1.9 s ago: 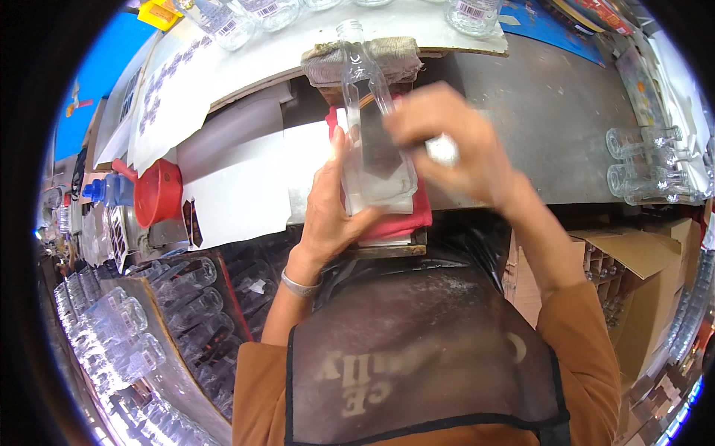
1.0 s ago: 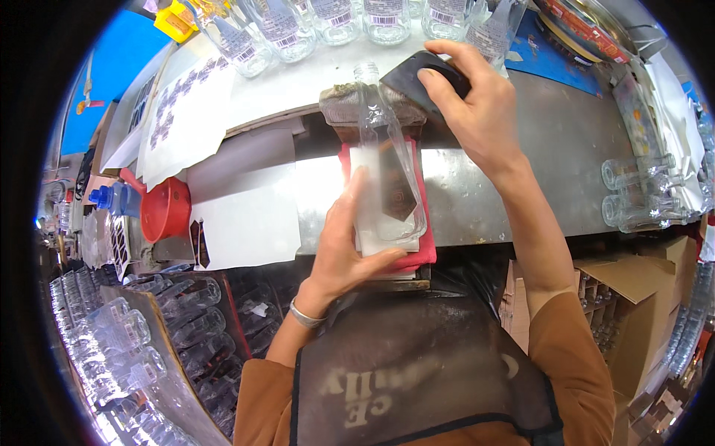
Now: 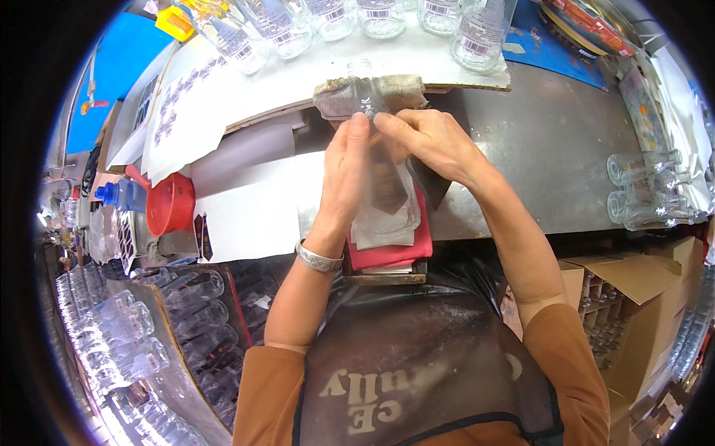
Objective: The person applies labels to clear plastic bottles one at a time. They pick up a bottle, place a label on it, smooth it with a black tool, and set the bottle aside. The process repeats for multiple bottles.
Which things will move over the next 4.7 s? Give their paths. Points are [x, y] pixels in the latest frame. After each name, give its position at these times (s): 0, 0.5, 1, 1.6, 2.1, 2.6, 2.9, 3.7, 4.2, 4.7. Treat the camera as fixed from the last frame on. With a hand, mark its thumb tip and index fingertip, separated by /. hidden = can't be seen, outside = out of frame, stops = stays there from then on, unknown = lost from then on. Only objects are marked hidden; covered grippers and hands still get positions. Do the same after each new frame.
black scraper card: [433, 182] [438, 166] [379, 192] [430, 234] [445, 260] hidden hidden hidden hidden hidden
white sheet of barcode labels: [190, 111] [190, 111] [190, 111] [190, 111] [190, 111] [190, 111] [190, 111] [194, 110] [205, 116] [211, 107]
left hand: [352, 116]/[379, 124] [336, 128]/[359, 123] [396, 243]/[342, 165] [412, 226]/[345, 158] [386, 222]/[343, 158] [207, 130]/[184, 130] [204, 162]/[181, 133] [192, 154]/[184, 148] [162, 159]/[152, 178] [154, 138]/[153, 140]
right hand: [375, 120]/[389, 145] [415, 108]/[408, 129] [383, 165]/[360, 154] [447, 226]/[430, 224] [425, 208]/[424, 180] [459, 183]/[458, 166] [447, 192]/[446, 170] [412, 222]/[416, 164] [416, 224]/[420, 165] [424, 230]/[426, 170]

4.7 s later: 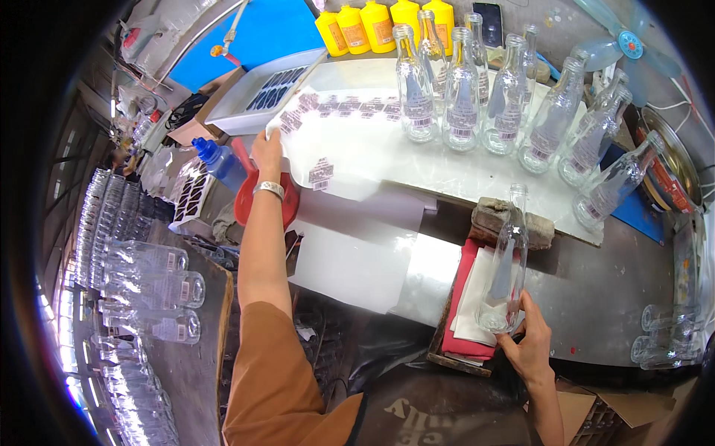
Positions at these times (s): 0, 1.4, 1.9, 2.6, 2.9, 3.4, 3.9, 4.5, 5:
black scraper card: hidden hidden hidden hidden hidden [516, 348] [515, 337] [508, 337] [534, 313]
clear barcode label: [321, 174] [321, 174] [325, 166] [551, 295] [531, 312] [541, 321] [529, 318] [529, 317] [536, 323]
left hand: [276, 130]/[273, 132] [355, 175]/[336, 148] [314, 168]/[312, 160] [487, 270]/[497, 264] [494, 322]/[501, 309] [493, 297]/[507, 257] [487, 286]/[502, 254] [492, 291]/[505, 257] [492, 291]/[507, 257]
right hand: [500, 335]/[522, 290] [497, 333]/[522, 287] [499, 330]/[523, 286] [486, 330]/[518, 286] [489, 329]/[517, 286] [509, 309]/[517, 277] [511, 288]/[510, 269] [503, 292]/[511, 269] [545, 272]/[530, 270]

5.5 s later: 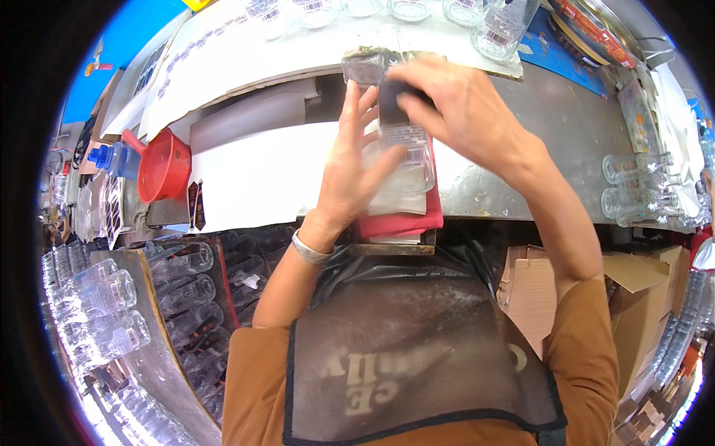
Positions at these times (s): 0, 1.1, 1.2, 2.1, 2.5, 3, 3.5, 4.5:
clear bottle with tie-shaped label: [404, 134] [388, 123] [391, 121] [393, 131] [446, 161] [549, 60] [538, 42] [538, 42]
black scraper card: [400, 103] [416, 195] [418, 180] [411, 229] [519, 210] [566, 70] [572, 79] [494, 157]
clear barcode label: [404, 139] [386, 145] [392, 143] [395, 143] [432, 175] [541, 73] [533, 58] hidden
clear unlabeled bottle: [637, 167] [637, 167] [637, 167] [637, 167] [637, 167] [637, 167] [637, 167] [385, 129]
left hand: [405, 151]/[349, 82] [400, 204]/[345, 122] [404, 202]/[345, 123] [358, 114]/[353, 94] [447, 190]/[414, 105] [417, 178]/[412, 120] [412, 161]/[404, 114] [391, 125]/[396, 103]
right hand: [407, 97]/[396, 74] [441, 198]/[432, 181] [440, 182]/[431, 161] [436, 207]/[422, 185] [488, 129]/[482, 94] [558, 26]/[567, 28] [571, 37]/[590, 34] [458, 84]/[456, 54]

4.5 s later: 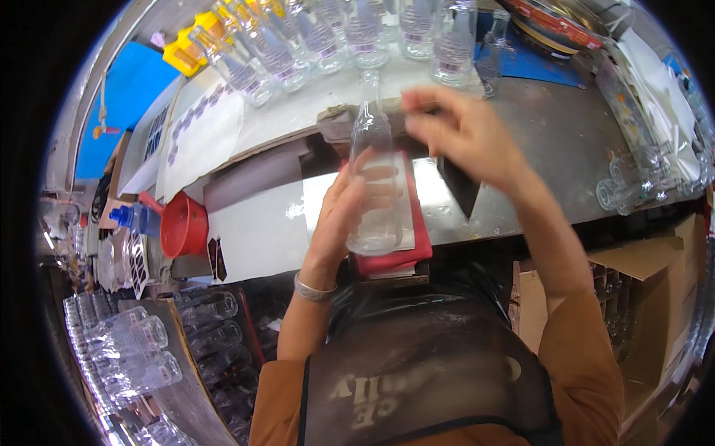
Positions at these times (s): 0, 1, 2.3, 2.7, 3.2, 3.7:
black scraper card: [459, 184] [442, 247] [460, 231] [460, 234] stops
left hand: [362, 176]/[372, 151] [387, 205]/[356, 168] [252, 281]/[227, 265] [232, 279]/[226, 268] [230, 281]/[225, 275] [231, 284]/[227, 286]
right hand: [411, 126]/[408, 96] [406, 194]/[397, 184] [445, 190]/[440, 182] [444, 194]/[439, 187] [442, 197]/[438, 189] [442, 200]/[439, 191]

